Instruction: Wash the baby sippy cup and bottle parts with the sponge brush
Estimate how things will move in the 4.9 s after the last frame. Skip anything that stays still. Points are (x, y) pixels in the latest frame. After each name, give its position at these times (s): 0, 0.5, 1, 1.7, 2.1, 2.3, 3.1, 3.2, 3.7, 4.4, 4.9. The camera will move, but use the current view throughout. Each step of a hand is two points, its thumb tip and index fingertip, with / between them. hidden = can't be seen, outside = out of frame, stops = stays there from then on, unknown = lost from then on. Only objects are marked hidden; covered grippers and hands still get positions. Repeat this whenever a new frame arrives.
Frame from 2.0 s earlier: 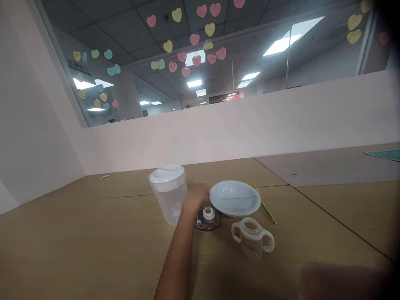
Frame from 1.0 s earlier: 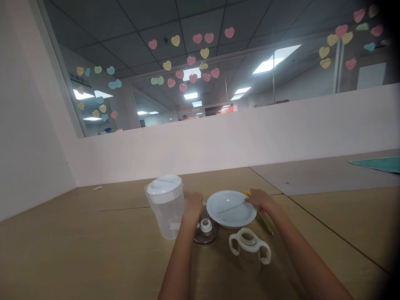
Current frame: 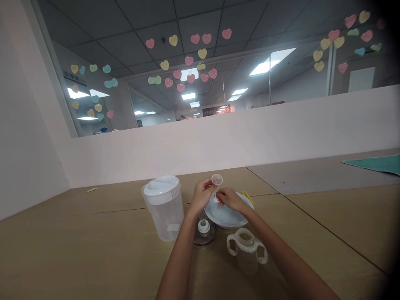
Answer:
thin wire straw brush: (229, 201) (250, 168) (240, 171) (239, 172) (237, 174) (235, 174) (236, 173) (236, 173) (237, 172) (236, 180) (234, 181)
clear straw insert with white ball weight: (216, 183) (219, 184) (219, 185) (221, 186) (221, 186) (221, 187) (221, 186) (221, 186) (222, 184) (231, 192) (236, 193)
left hand: (220, 184)/(221, 181) (220, 184)/(223, 184) (220, 183)/(223, 183) (221, 184)/(224, 183) (221, 184)/(224, 182) (221, 184)/(224, 183) (221, 184)/(224, 183) (221, 184)/(224, 183) (223, 183)/(227, 182) (235, 193)/(239, 197) (242, 197)/(246, 197)
right hand: (219, 190)/(219, 197) (257, 157)/(247, 170) (242, 162)/(238, 176) (239, 164)/(235, 178) (237, 165)/(235, 179) (235, 165)/(234, 179) (236, 164)/(234, 179) (237, 164)/(234, 179) (236, 164)/(233, 178) (236, 165)/(235, 177) (233, 168)/(231, 178)

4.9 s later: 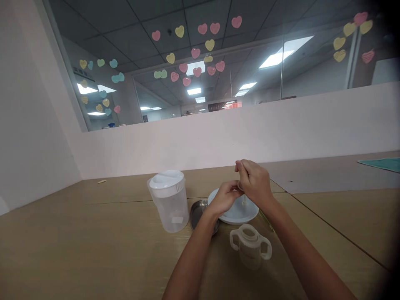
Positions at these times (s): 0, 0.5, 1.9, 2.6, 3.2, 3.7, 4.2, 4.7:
thin wire straw brush: (239, 177) (235, 173) (264, 166) (240, 196) (236, 206) stops
clear straw insert with white ball weight: (241, 189) (232, 177) (229, 196) (227, 197) (247, 195) (250, 204) (248, 227) (248, 229)
left hand: (247, 193)/(251, 193) (237, 176)/(241, 176) (228, 195)/(233, 195) (225, 199)/(230, 202) (244, 197)/(251, 199) (249, 207)/(259, 212) (209, 218)/(211, 211) (206, 220)/(208, 215)
right hand: (238, 163)/(236, 174) (233, 165)/(229, 173) (271, 152)/(264, 156) (248, 192)/(255, 199) (240, 178)/(244, 191) (249, 203)/(257, 209) (245, 223)/(253, 213) (242, 226)/(248, 215)

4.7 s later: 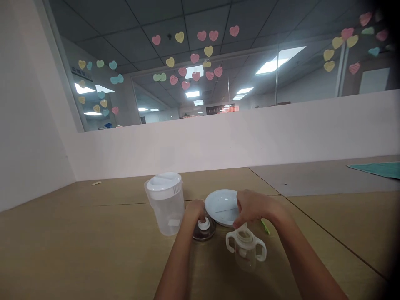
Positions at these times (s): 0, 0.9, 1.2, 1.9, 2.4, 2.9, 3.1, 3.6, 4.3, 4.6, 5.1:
white screw collar with nipple: (204, 223) (227, 183) (234, 188) (248, 228) (242, 229) (244, 232) (244, 232) (243, 233) (241, 230) (237, 228) (236, 227)
two-handled sippy cup: (246, 249) (246, 249) (246, 249) (244, 245) (241, 245) (243, 247) (243, 247) (243, 249) (242, 247) (237, 245) (236, 242)
left hand: (203, 222)/(205, 218) (219, 174)/(223, 178) (229, 188)/(230, 187) (248, 259)/(231, 216) (243, 252)/(231, 220) (242, 253)/(233, 220) (242, 254)/(233, 220) (243, 259)/(232, 221) (242, 256)/(232, 218) (241, 251)/(232, 221) (240, 251)/(229, 222)
right hand: (238, 227)/(243, 217) (222, 188)/(213, 178) (229, 189)/(221, 181) (239, 228)/(239, 222) (238, 234)/(235, 213) (250, 231)/(246, 215) (253, 231)/(247, 217) (252, 235)/(248, 226) (247, 235)/(241, 215) (251, 246)/(245, 233) (248, 257)/(238, 248)

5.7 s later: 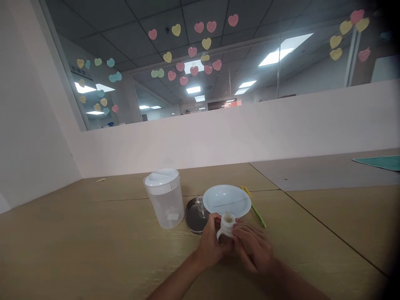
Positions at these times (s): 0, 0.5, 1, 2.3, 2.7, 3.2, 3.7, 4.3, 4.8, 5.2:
clear dome cap: (200, 205) (200, 205) (200, 205) (200, 205) (199, 209) (208, 205) (227, 218) stops
left hand: (234, 243)/(225, 220) (231, 244)/(228, 215) (231, 241)/(225, 211) (204, 217)/(202, 201) (204, 215)/(203, 208) (210, 214)/(205, 203) (226, 230)/(227, 215) (223, 224)/(225, 210) (227, 230)/(225, 210) (227, 231)/(224, 210)
right hand: (241, 240)/(231, 234) (233, 226)/(230, 206) (229, 223)/(227, 218) (228, 226)/(231, 219) (228, 227)/(231, 220) (227, 230)/(228, 217) (226, 233)/(229, 207) (227, 231)/(226, 210) stops

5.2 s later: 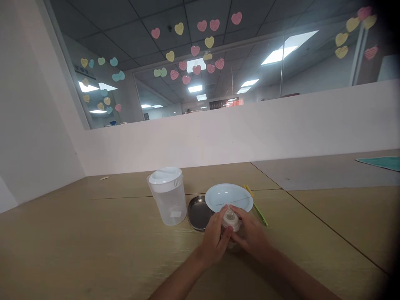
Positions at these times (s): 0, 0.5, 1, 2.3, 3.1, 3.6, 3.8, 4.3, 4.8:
left hand: (229, 228)/(226, 207) (230, 229)/(226, 208) (230, 227)/(227, 207) (230, 230)/(224, 206) (235, 237)/(223, 206) (235, 238)/(223, 205) stops

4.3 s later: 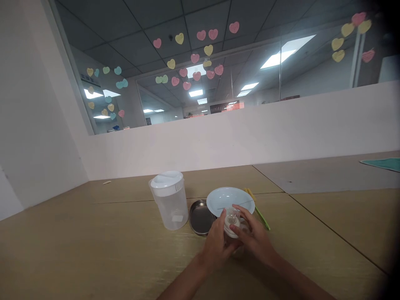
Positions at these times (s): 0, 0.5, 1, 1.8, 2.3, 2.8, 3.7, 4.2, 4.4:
clear dome cap: (233, 218) (233, 219) (233, 218) (249, 204) (241, 213) (237, 213) (228, 208) (239, 212) (237, 218)
left hand: (239, 243)/(224, 210) (239, 244)/(225, 211) (241, 246)/(223, 209) (241, 245)/(227, 210) (241, 246)/(229, 212) (241, 246)/(229, 213) (240, 247)/(226, 212) (243, 251)/(228, 213) (243, 250)/(228, 213)
right hand: (234, 224)/(233, 207) (234, 224)/(233, 207) (233, 225)/(233, 208) (248, 214)/(251, 196) (247, 211)/(243, 197) (244, 210)/(234, 210) (243, 217)/(236, 205) (245, 216)/(243, 200) (243, 220)/(240, 203)

